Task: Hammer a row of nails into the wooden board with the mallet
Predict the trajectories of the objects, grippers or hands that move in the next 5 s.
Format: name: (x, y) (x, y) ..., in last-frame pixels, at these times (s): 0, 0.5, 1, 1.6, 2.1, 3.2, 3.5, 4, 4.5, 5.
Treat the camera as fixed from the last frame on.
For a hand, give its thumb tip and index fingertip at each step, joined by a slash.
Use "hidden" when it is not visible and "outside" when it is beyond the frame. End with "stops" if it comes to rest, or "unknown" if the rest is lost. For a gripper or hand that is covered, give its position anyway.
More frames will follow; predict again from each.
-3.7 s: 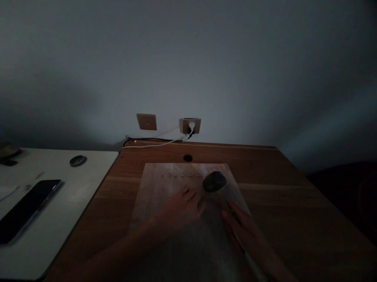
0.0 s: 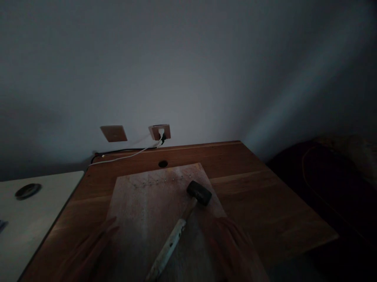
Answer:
black rubber mallet with white handle: (185, 215) (246, 197) (273, 187) (230, 198) (198, 212) (214, 207) (215, 211) stops
pale wooden board: (166, 219) (221, 200) (248, 189) (207, 200) (177, 216) (172, 215) stops
right hand: (214, 240)/(210, 226) (284, 225)/(270, 213) (316, 216)/(308, 208) (287, 248)/(266, 233) (247, 244)/(234, 234) (212, 204)/(209, 200) (199, 171)/(198, 168) (195, 174)/(196, 171) (188, 177)/(190, 177) (180, 179)/(183, 178)

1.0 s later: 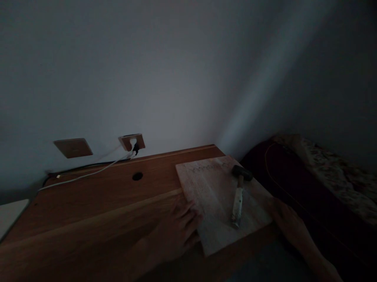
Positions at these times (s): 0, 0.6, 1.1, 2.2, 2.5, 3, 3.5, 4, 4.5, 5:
black rubber mallet with white handle: (240, 187) (204, 205) (173, 226) (188, 218) (189, 222) stops
pale wooden board: (220, 192) (184, 210) (150, 235) (144, 237) stops
left hand: (198, 242)/(206, 218) (135, 266)/(151, 253) outside (113, 205)/(117, 197) (116, 205)/(121, 204) (118, 200)/(124, 201) (126, 198)/(127, 202) (126, 196)/(129, 199) (125, 186)/(131, 190) (129, 198)/(134, 200)
right hand: (275, 208)/(269, 202) (256, 244)/(239, 233) (220, 250)/(208, 242) (186, 215)/(184, 210) (174, 181)/(174, 178) (171, 184)/(172, 181) (164, 189)/(166, 188) (156, 192)/(159, 191) (149, 193)/(151, 193) (143, 195)/(146, 195)

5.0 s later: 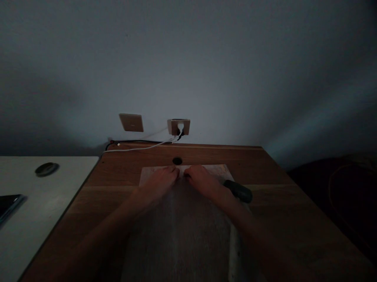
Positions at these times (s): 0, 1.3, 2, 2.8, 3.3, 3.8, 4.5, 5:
black rubber mallet with white handle: (234, 226) (234, 226) (234, 226) (234, 226) (236, 221) (191, 217) (147, 217) (189, 219)
pale wooden board: (187, 217) (187, 217) (187, 217) (187, 217) (189, 222) (149, 216) (115, 218) (150, 216)
bunch of small metal nails: hidden (182, 185) (189, 190) (196, 200) (194, 202) (157, 200) (114, 201) (152, 199)
left hand: (173, 178)/(175, 181) (187, 173)/(187, 175) (195, 182)/(192, 192) (168, 217)/(176, 204) (135, 239)/(136, 223) (82, 228)/(85, 223) (31, 225)/(33, 219) (75, 229)/(80, 220)
right hand: (184, 179)/(187, 180) (184, 177)/(177, 178) (233, 188)/(228, 188) (262, 231)/(254, 223) unknown

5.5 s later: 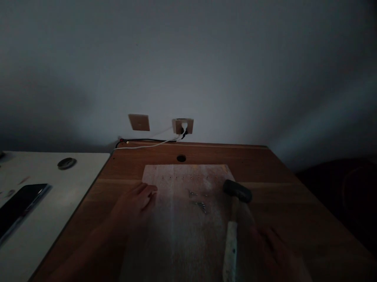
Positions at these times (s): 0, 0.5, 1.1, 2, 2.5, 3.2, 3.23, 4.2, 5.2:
black rubber mallet with white handle: (233, 219) (240, 217) (256, 213) (252, 210) (245, 196) (238, 198) (238, 198) hidden (241, 204)
left hand: (154, 195)/(158, 194) (189, 195)/(190, 193) (198, 182)/(202, 182) (216, 177)/(219, 178) (214, 178)/(220, 172) (214, 178)/(220, 169) (214, 177)/(220, 169) (199, 205)/(203, 211) (205, 176)/(209, 176)

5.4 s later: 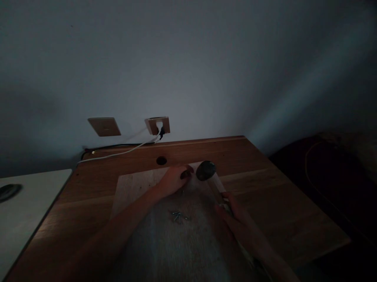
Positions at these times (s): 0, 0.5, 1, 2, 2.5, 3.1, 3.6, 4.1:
black rubber mallet with white handle: (219, 196) (213, 194) (211, 197) (224, 211) (224, 211) (209, 198) (202, 198) (218, 207)
left hand: (185, 178)/(192, 174) (186, 178)/(193, 168) (185, 178)/(192, 165) (179, 180)/(183, 179) (180, 178)/(183, 178) (178, 180)/(183, 175) (176, 182)/(184, 167) (171, 217)/(175, 213)
right hand: (215, 203)/(215, 198) (209, 200)/(209, 196) (208, 202)/(208, 199) (223, 220)/(220, 213) (223, 219)/(220, 214) (207, 206)/(206, 200) (199, 205)/(199, 200) (216, 217)/(214, 211)

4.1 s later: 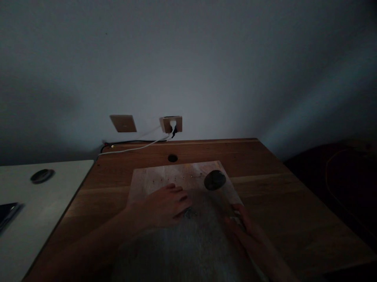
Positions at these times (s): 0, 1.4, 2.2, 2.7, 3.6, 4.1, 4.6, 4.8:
black rubber mallet with white handle: (229, 206) (230, 210) (231, 210) (215, 199) (203, 195) (222, 206) (219, 210) (217, 212)
left hand: (182, 211)/(186, 207) (179, 188)/(182, 189) (181, 178)/(185, 177) (181, 177)/(185, 171) (179, 182)/(184, 170) (189, 212)/(191, 214) (175, 178)/(180, 176) (173, 178)/(178, 175)
right hand: (226, 214)/(224, 210) (229, 217)/(227, 213) (228, 218)/(225, 214) (212, 205)/(211, 202) (201, 202)/(201, 201) (220, 214)/(219, 209) unknown

